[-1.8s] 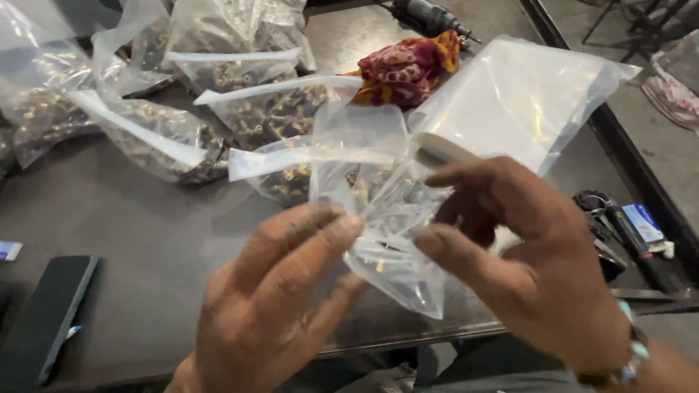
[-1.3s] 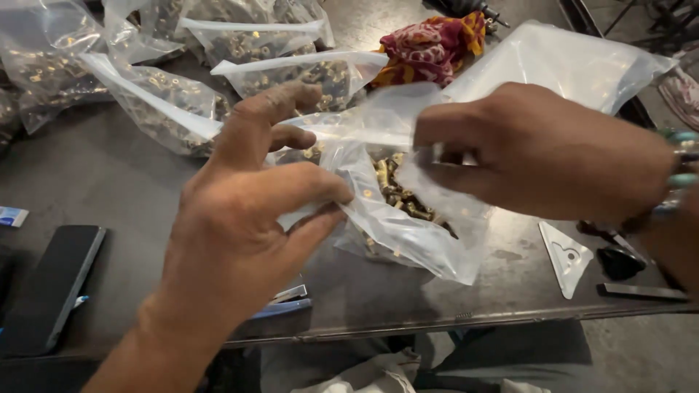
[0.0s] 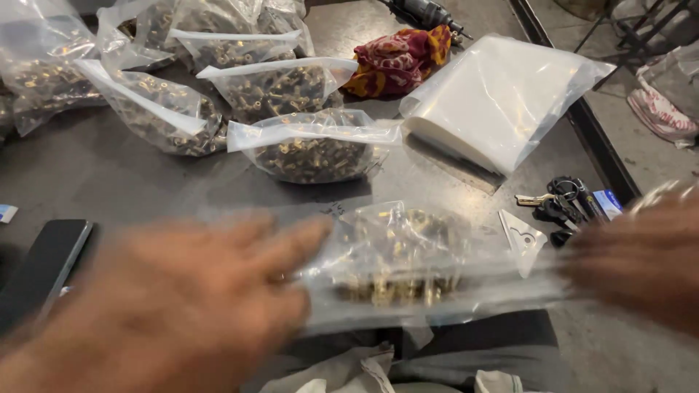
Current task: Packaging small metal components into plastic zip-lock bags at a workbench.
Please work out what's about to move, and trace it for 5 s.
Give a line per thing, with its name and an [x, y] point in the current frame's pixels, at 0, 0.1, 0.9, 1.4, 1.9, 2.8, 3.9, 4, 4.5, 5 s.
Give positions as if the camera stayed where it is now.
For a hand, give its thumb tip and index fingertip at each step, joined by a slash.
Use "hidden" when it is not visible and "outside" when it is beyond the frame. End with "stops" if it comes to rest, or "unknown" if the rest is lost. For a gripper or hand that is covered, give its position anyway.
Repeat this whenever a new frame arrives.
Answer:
clear plastic bag of brass parts: [399, 262] [407, 206] [404, 250] [410, 253] [411, 240] [420, 237] [411, 240] [415, 243] [420, 258] [419, 260]
left hand: [281, 312]/[266, 301] [267, 235]/[275, 221] [310, 259]/[298, 198] [311, 241]/[323, 242] [297, 197]/[314, 204] [298, 207]/[303, 188] [338, 252]/[336, 194] [337, 251]/[334, 198] [352, 252]/[352, 221] [349, 224]/[357, 208]

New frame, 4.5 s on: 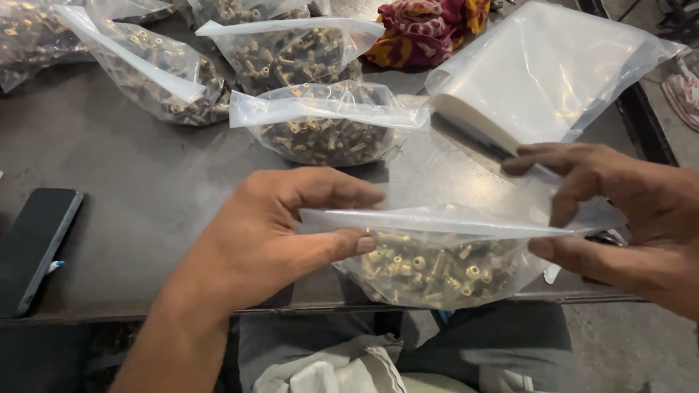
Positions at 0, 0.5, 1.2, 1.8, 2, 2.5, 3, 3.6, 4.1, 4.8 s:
clear plastic bag of brass parts: [442, 251] [437, 250] [455, 256] [449, 283] [459, 279] [403, 267] [404, 266] [402, 269] [428, 268] [473, 259]
small blue stapler: [232, 274] [232, 274] [232, 274] [232, 274] [232, 274] [249, 263] [260, 255] [340, 265] [388, 268] [453, 272]
left hand: [366, 241]/[368, 204] [362, 206]/[372, 187] [394, 253]/[408, 217] [382, 305]/[374, 301] [384, 289]/[379, 278] [315, 266]/[323, 253] [271, 277]/[263, 227] [350, 308]/[356, 253] [354, 282]/[349, 278] [426, 277]/[428, 263]
right hand: [535, 243]/[554, 225] [490, 200]/[498, 203] [477, 211]/[482, 212] [503, 274]/[509, 268] [507, 262]/[505, 255] [423, 282]/[431, 264] [434, 272]/[433, 253] [424, 280]/[424, 260] [468, 287]/[475, 256] [514, 282]/[510, 242]

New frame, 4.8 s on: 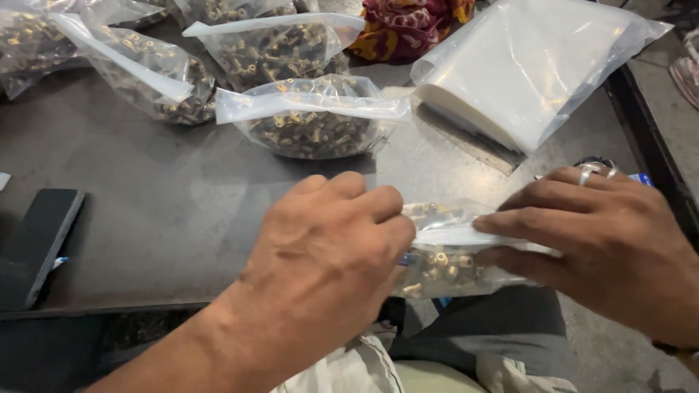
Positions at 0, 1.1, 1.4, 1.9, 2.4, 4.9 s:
clear plastic bag of brass parts: [448, 249] [492, 240] [497, 237] [520, 234] [368, 237] [155, 140]
small blue stapler: [404, 259] [473, 253] [462, 242] [499, 250] [515, 253] [236, 261]
left hand: [393, 266]/[393, 253] [459, 275]/[450, 237] [455, 266]/[445, 236] [490, 275]/[477, 233] [505, 280]/[502, 237] unknown
right hand: [487, 270]/[483, 230] [504, 242]/[511, 220] [533, 248]/[541, 222] [538, 236]/[547, 219] [538, 251]/[547, 224] [229, 195]/[225, 147]

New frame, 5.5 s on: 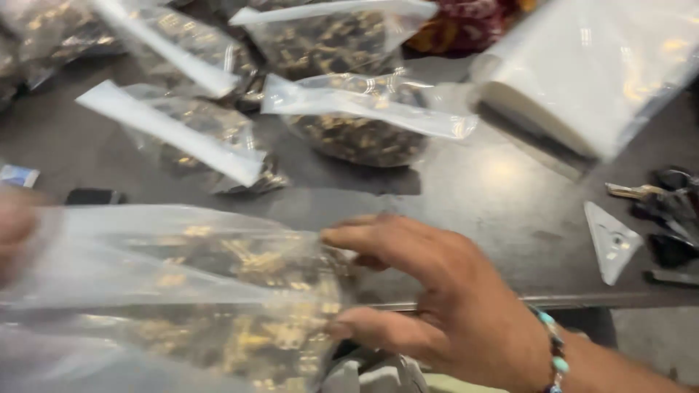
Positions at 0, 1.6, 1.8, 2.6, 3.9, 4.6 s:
clear plastic bag of brass parts: [213, 300] [473, 322] [475, 321] [489, 304] [502, 277] [486, 263]
right hand: [342, 321]/[332, 228] outside/[594, 373] unknown

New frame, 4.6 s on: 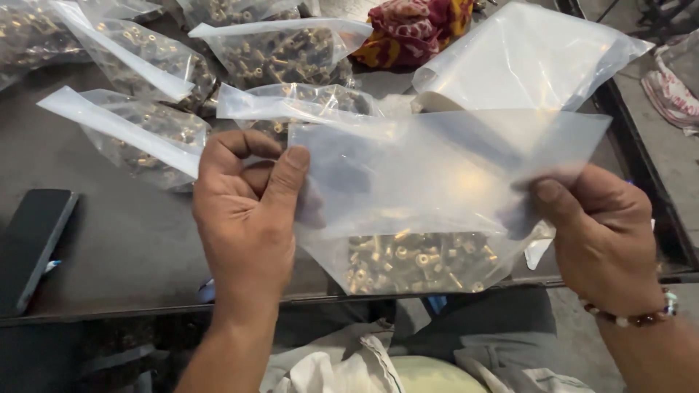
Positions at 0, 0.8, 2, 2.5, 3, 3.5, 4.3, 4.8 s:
clear plastic bag of brass parts: [421, 224] [423, 236] [422, 252] [434, 256] [433, 269] [387, 253] [374, 261] [388, 255]
small blue stapler: [208, 290] [208, 290] [208, 290] [208, 290] [208, 290] [208, 290] [279, 288] hidden
left hand: [300, 156]/[283, 147] [348, 250]/[349, 196] [325, 215]/[333, 205] [371, 265]/[373, 225] [370, 295]/[367, 282] [337, 271]/[345, 256] [307, 301]/[286, 226] [340, 288]/[341, 279]
right hand: [543, 191]/[530, 186] [522, 237]/[508, 202] [465, 208]/[471, 211] [469, 215]/[472, 208] [479, 259]/[483, 256] [407, 289]/[402, 263] [405, 282]/[400, 262] [402, 286]/[411, 265]

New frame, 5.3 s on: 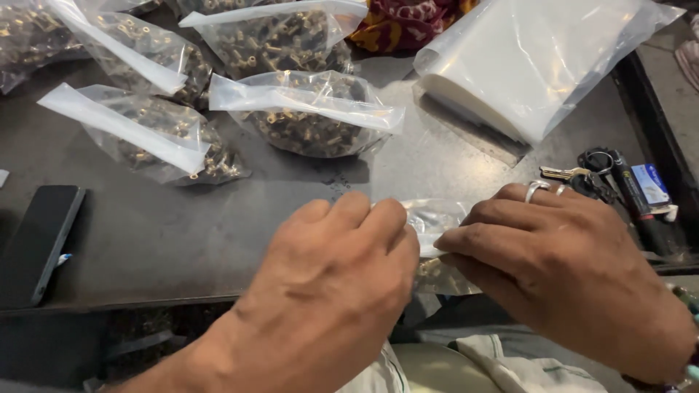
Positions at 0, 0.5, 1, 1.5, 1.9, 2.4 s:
clear plastic bag of brass parts: [435, 242] [467, 245] [493, 245] [367, 242] [423, 234] [428, 260]
small blue stapler: hidden hidden hidden hidden [529, 288] [231, 269]
left hand: [380, 279]/[382, 260] [409, 266]/[410, 254] [465, 260]/[468, 255] [509, 278]/[503, 261] [504, 304]/[504, 250] [249, 272]/[220, 238]
right hand: [456, 273]/[453, 242] [522, 266]/[513, 230] [530, 261]/[524, 229] [558, 258]/[555, 236] [526, 286]/[537, 225] [443, 304]/[454, 211]

